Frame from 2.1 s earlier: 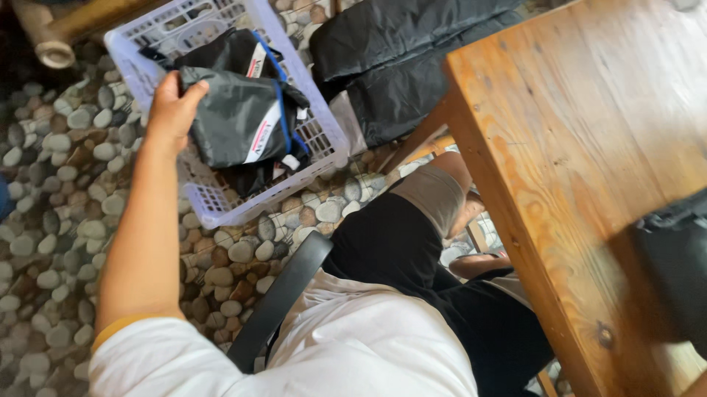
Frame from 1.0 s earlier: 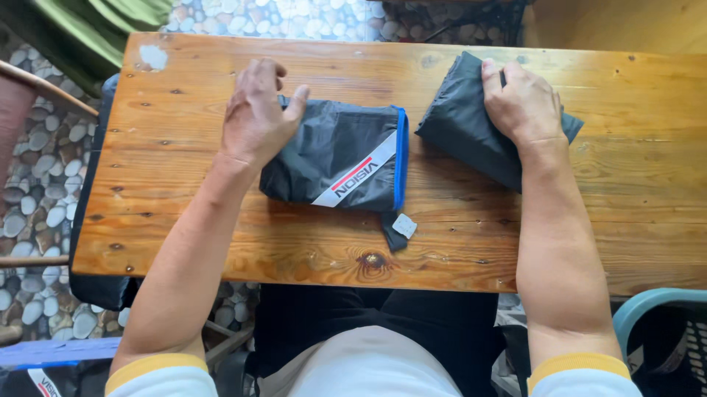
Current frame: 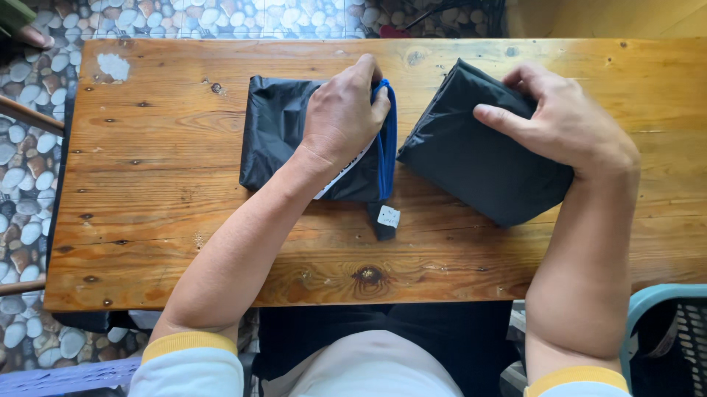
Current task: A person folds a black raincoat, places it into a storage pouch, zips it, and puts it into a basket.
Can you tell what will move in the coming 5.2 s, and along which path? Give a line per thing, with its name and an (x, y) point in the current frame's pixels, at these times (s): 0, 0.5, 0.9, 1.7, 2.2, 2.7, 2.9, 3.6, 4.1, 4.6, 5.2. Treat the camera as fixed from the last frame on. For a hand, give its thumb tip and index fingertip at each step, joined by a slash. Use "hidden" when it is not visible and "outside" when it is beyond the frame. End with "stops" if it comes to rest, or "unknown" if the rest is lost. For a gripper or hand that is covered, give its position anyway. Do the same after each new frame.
black VISION pouch with blue zipper: (315, 139) (298, 101) (294, 54) (294, 24) (294, 59) (297, 51) (297, 50) (311, 42) (313, 24) outside outside
folded black raincoat: (486, 146) (466, 122) (445, 105) (433, 106) (422, 114) (433, 122) (431, 118) (431, 109) (443, 110) (448, 115) (435, 126)
left hand: (383, 98)/(375, 92) (382, 65)/(375, 60) (390, 49)/(386, 44) (397, 51)/(398, 38) (390, 64)/(393, 64) (382, 63)/(392, 55) (377, 61)/(389, 53) (380, 79)/(378, 69) (416, 85)/(417, 57) (393, 57)/(357, 14) (420, 77)/(395, 73)
right hand: (481, 117)/(497, 104) (471, 104)/(487, 68) (456, 104)/(477, 68) (423, 110)/(432, 71) (419, 111)/(436, 66) (407, 112)/(406, 82) (403, 112)/(398, 82) (398, 109)/(393, 76) (418, 99)/(418, 33) (481, 57)/(521, 5) (471, 61)/(508, 23)

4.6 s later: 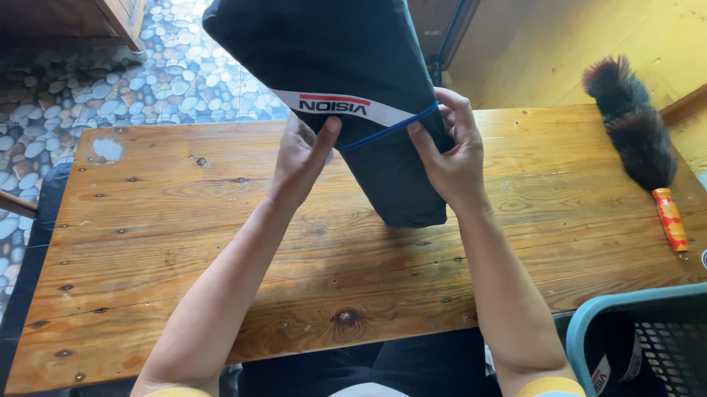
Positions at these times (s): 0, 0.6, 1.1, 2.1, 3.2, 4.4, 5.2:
black VISION pouch with blue zipper: (331, 64) (326, 72) (295, 63) (301, 84) (272, 126) (292, 85) (233, 86)
folded black raincoat: (395, 171) (388, 180) (361, 164) (390, 164) (372, 192) (358, 180) (353, 143)
left hand: (348, 132)/(319, 103) (370, 145)/(352, 143) (335, 124)/(318, 126) (357, 149)/(352, 145) (370, 205)/(356, 159) (337, 147)/(319, 135) (304, 135)/(279, 121)
right hand: (412, 129)/(432, 95) (406, 131)/(429, 105) (372, 175)/(389, 130) (385, 168)/(389, 139) (376, 202)/(377, 128) (367, 175)/(381, 120) (353, 164)/(366, 128)

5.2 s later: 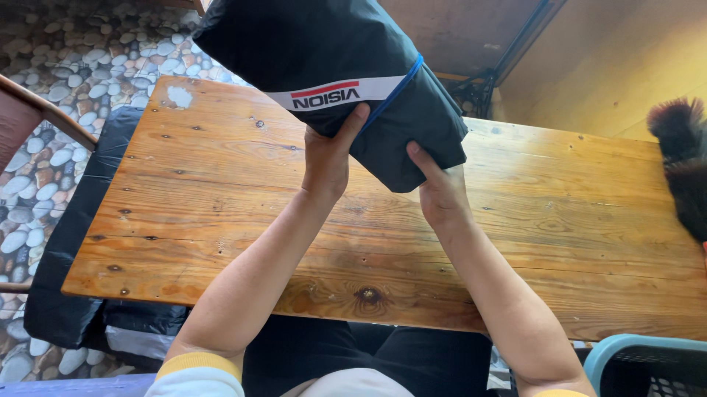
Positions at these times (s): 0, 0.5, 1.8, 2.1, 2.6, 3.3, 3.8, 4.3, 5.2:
black VISION pouch with blue zipper: (315, 55) (325, 61) (319, 144) (322, 122) (349, 72) (334, 73) (369, 83) (355, 89) (389, 109)
folded black raincoat: (411, 132) (428, 134) (418, 164) (421, 152) (424, 140) (409, 136) (423, 150) (409, 149) hidden
left hand: (368, 114)/(347, 97) (377, 124)/(368, 103) (384, 175)/(387, 127) (395, 152)/(391, 100) (375, 121)/(346, 92) (371, 114)/(354, 99) (400, 140)/(378, 119) (363, 107)/(348, 98) (400, 137)/(381, 130)
right hand: (407, 152)/(426, 120) (414, 155)/(444, 123) (422, 182)/(430, 152) (419, 167)/(432, 147) (418, 148)/(440, 125) (409, 155)/(420, 135) (407, 148)/(420, 145) (403, 158)/(417, 146) (406, 157)/(422, 143)

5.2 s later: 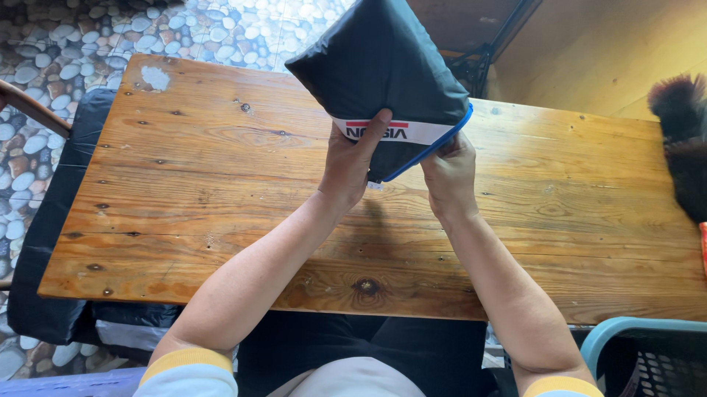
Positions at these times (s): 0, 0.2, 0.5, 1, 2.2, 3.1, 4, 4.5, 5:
black VISION pouch with blue zipper: (383, 88) (379, 88) (372, 85) (402, 82) (425, 127) (447, 214) (440, 243) stops
left hand: (396, 119)/(375, 111) (393, 117)/(371, 112) (382, 108)/(361, 104) (392, 117)/(381, 101) (385, 142)/(380, 121) (444, 208)/(442, 182) (429, 241)/(435, 228) (427, 235)/(423, 223) (426, 232)/(421, 220)
right hand: (402, 140)/(419, 125) (403, 141)/(416, 123) (406, 142)/(416, 111) (456, 116)/(458, 108) (473, 126)/(476, 121) (463, 214)/(469, 182) (442, 239)/(444, 210) (450, 239)/(442, 214) (466, 232)/(463, 216)

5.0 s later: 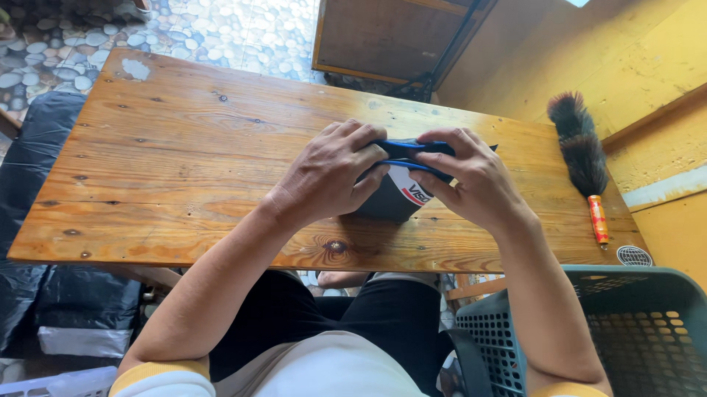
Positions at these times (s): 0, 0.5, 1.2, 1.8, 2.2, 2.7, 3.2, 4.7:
left hand: (385, 174)/(381, 167) (393, 173)/(386, 170) (394, 173)/(383, 173) (394, 173)/(384, 170) (385, 168)/(383, 161) (395, 170)/(392, 160) (391, 181)/(387, 167) (397, 175)/(401, 154)
right hand: (415, 180)/(412, 166) (420, 181)/(419, 157) (415, 183)/(412, 169) (405, 172)/(408, 155) stops

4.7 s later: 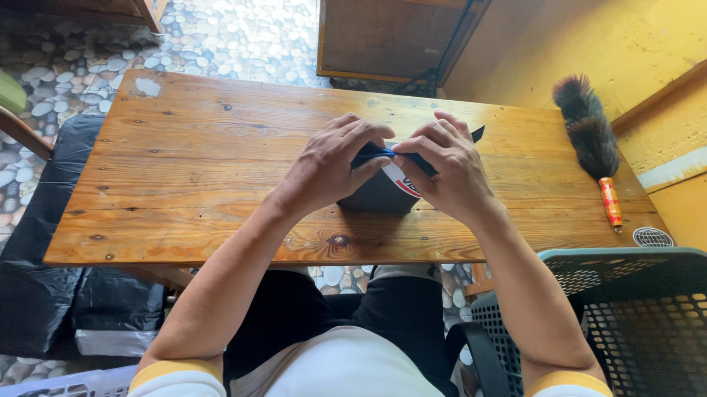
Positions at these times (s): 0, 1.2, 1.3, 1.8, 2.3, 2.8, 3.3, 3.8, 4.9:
black VISION pouch with blue zipper: (390, 179) (351, 165) (348, 165) (342, 165) (347, 168) (345, 167) (353, 167) (352, 164) (348, 158)
left hand: (388, 166)/(390, 145) (353, 150)/(351, 137) (349, 148)/(347, 137) (323, 161)/(337, 144) (339, 154)/(331, 157) (338, 158)/(339, 143) (340, 158)/(333, 155) (337, 154)/(329, 155) (338, 141)/(341, 123)
right hand: (396, 163)/(394, 155) (375, 151)/(373, 144) (370, 150)/(368, 142) (309, 166)/(303, 143) (305, 155)/(304, 152) (305, 162)/(303, 143) (314, 152)/(314, 152) (310, 156)/(322, 148) (347, 135)/(346, 124)

